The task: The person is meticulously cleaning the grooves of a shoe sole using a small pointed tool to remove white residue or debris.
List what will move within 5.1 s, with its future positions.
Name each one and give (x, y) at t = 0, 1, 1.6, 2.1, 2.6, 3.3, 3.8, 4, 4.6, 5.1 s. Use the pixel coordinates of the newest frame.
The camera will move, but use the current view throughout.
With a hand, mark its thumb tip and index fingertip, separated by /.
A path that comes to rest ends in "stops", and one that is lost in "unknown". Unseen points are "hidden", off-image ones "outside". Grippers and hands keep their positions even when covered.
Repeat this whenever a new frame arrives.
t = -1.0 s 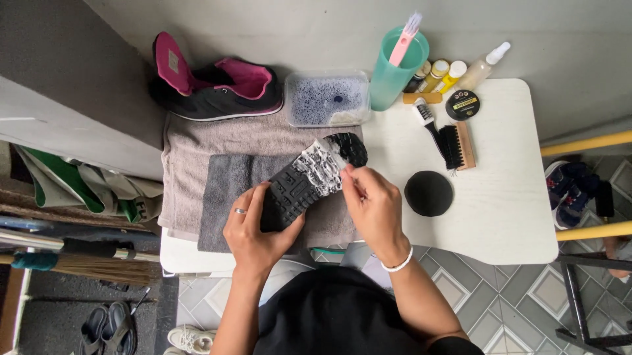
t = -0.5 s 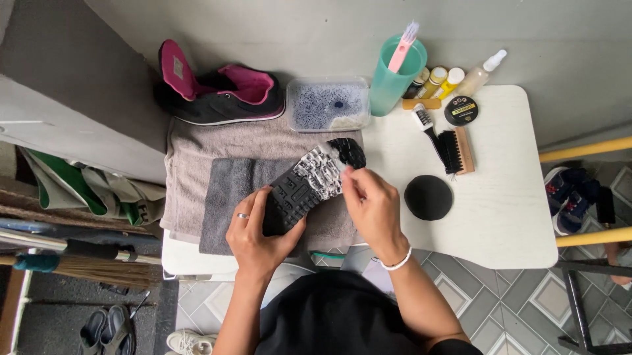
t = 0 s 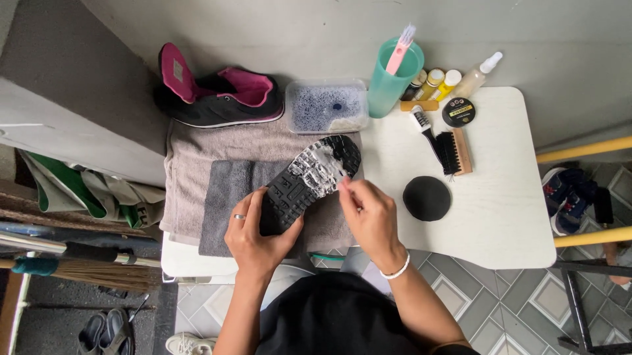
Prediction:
black sneaker with soapy sole: (306, 181) (296, 176) (300, 181) (304, 182) (298, 182) (292, 188) (287, 181) (272, 174) (267, 177) (287, 189)
clear-handled toothbrush: (341, 177) (330, 197) (333, 184) (327, 188) (335, 167) (339, 175) (347, 176) (363, 136) (361, 156) (333, 151)
left hand: (297, 210)/(263, 191) (291, 204)/(254, 186) (294, 209)/(259, 191) (295, 212)/(261, 194) (288, 212)/(254, 190) (283, 216)/(250, 193) (277, 211)/(242, 189) (268, 205)/(227, 187) (264, 204)/(221, 191) (277, 220)/(242, 195)
right hand: (343, 188)/(342, 191) (340, 210)/(339, 215) (339, 196)/(340, 202) (331, 195)/(332, 201) (344, 182)/(344, 184) (357, 182)/(359, 187) (367, 185)/(369, 190) (376, 150)/(374, 148) (369, 172)/(370, 171) (347, 157)/(346, 160)

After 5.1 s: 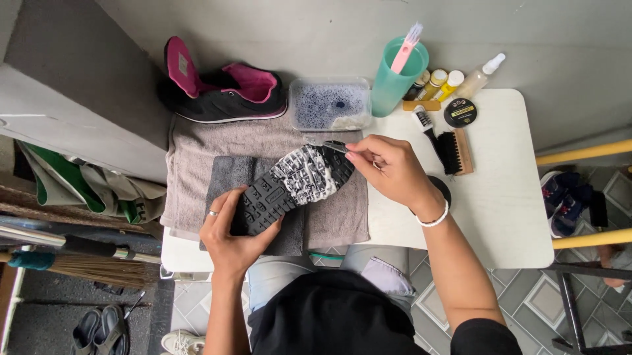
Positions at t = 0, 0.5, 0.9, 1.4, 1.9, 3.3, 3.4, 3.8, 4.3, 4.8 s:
black sneaker with soapy sole: (290, 184) (292, 180) (290, 175) (273, 170) (274, 171) (297, 181) (297, 179) (285, 171) (274, 167) (266, 168)
clear-handled toothbrush: (338, 147) (341, 170) (347, 187) (357, 135) (356, 155) (330, 161) (330, 165) (337, 192) (353, 158) (346, 152)
left hand: (280, 214)/(246, 189) (283, 210)/(245, 187) (282, 204)/(245, 185) (268, 198)/(229, 185) (268, 200)/(229, 187) (290, 208)/(255, 187) (289, 207)/(254, 188) (275, 200)/(237, 183) (266, 197)/(230, 183) (261, 198)/(223, 187)
right hand: (352, 153)/(350, 155) (357, 180)/(359, 190) (359, 200)/(359, 208) (366, 151)/(365, 148) (364, 170)/(363, 171) (340, 173)/(340, 179) (338, 180)/(340, 188) (351, 204)/(349, 208) (364, 175)/(358, 177) (354, 172)/(353, 171)

